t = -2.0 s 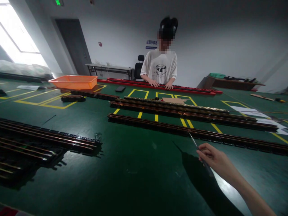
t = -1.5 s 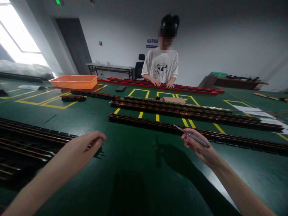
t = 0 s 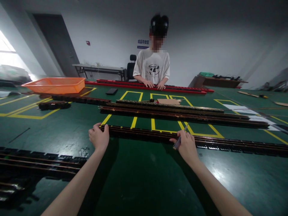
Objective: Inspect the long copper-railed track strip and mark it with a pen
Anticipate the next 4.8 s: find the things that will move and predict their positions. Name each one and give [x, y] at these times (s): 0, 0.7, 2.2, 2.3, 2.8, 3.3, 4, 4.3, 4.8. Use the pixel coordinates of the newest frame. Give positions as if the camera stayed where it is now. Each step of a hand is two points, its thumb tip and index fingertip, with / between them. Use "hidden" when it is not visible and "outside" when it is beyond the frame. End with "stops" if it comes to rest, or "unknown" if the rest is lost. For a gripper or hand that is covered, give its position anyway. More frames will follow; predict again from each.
purple pen-like tool with metal tip: [180, 137] [179, 139] [175, 139] [169, 141] [126, 137] [123, 142] stops
long black copper-railed track strip: [197, 142] [197, 142] [192, 142] [191, 143] [183, 141] [183, 142] [184, 142] [183, 141] [182, 141]
left hand: [105, 125]/[100, 124] [100, 126]/[102, 126] [107, 127]/[110, 131] [106, 126]/[109, 131] [104, 127]/[107, 129] [104, 127]/[106, 128] [106, 127]/[109, 131] stops
right hand: [170, 137]/[176, 138] [169, 139]/[174, 136] [166, 137]/[167, 134] [162, 137]/[159, 133] [113, 137]/[112, 139] [112, 139]/[112, 140] [111, 139]/[111, 140] stops

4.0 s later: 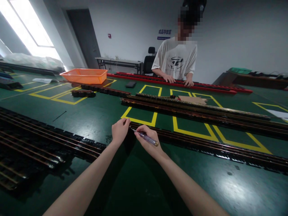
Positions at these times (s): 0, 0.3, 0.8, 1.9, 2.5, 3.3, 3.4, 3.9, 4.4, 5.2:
purple pen-like tool with metal tip: [146, 138] [148, 137] [147, 138] [151, 136] [152, 135] [152, 135] [152, 135] [155, 135] [160, 137] [163, 138]
long black copper-railed track strip: [215, 149] [212, 148] [211, 147] [210, 146] [210, 146] [210, 145] [210, 145] [212, 147] stops
right hand: [135, 132]/[135, 133] [137, 132]/[136, 133] [137, 132]/[134, 132] [140, 131]/[139, 133] [140, 129]/[141, 133] [140, 130]/[140, 132] [140, 130]/[140, 133] [143, 130]/[143, 133] [147, 132]/[148, 135] [150, 132]/[150, 135]

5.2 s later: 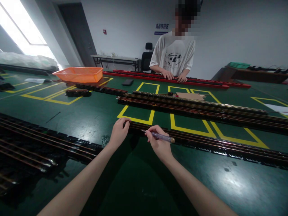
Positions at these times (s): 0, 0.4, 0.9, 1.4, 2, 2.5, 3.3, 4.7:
purple pen-like tool with metal tip: [159, 136] [158, 136] [160, 136] [163, 136] [163, 136] [163, 134] [162, 134] [173, 135]
left hand: [127, 121]/[131, 122] [132, 124]/[136, 123] [133, 125]/[136, 125] [132, 128]/[136, 125] [132, 128]/[136, 125] [132, 128]/[137, 123] [130, 128]/[138, 123] [139, 130]/[138, 123]
right hand: [146, 131]/[147, 134] [146, 131]/[147, 134] [147, 131]/[148, 134] [149, 130]/[150, 134] [148, 131]/[149, 133] [148, 130]/[150, 133] [149, 131]/[150, 134] [157, 132]/[158, 134]

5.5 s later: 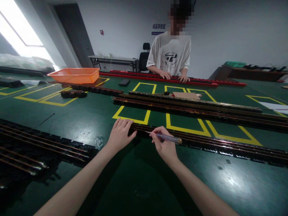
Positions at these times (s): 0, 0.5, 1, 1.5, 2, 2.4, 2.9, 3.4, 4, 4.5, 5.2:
long black copper-railed track strip: [204, 143] [203, 143] [202, 142] [202, 142] [201, 142] [200, 142] [199, 142] stops
left hand: [134, 130]/[133, 123] [133, 129]/[133, 121] [132, 128]/[133, 121] [132, 129]/[134, 123] [132, 128]/[134, 123] [130, 128]/[135, 122] [129, 128]/[135, 122] [127, 127]/[134, 121] [127, 128]/[134, 122] [136, 130]/[134, 123] [137, 127]/[134, 121]

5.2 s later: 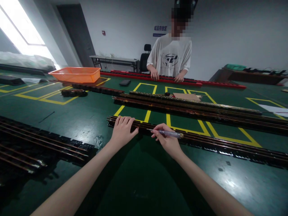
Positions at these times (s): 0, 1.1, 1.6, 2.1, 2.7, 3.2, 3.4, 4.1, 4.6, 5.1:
left hand: [137, 127]/[134, 121] [136, 126]/[135, 120] [137, 126]/[135, 120] [136, 126]/[135, 120] [133, 124]/[135, 118] [129, 124]/[135, 118] [129, 124]/[136, 118] [136, 127]/[139, 118] [140, 127]/[138, 119] [140, 126]/[138, 119]

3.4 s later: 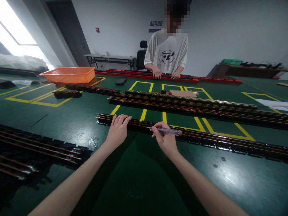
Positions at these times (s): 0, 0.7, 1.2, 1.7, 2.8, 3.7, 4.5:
left hand: [124, 124]/[131, 118] [132, 127]/[134, 118] [136, 127]/[133, 119] [136, 126]/[134, 119] [135, 126]/[133, 119] stops

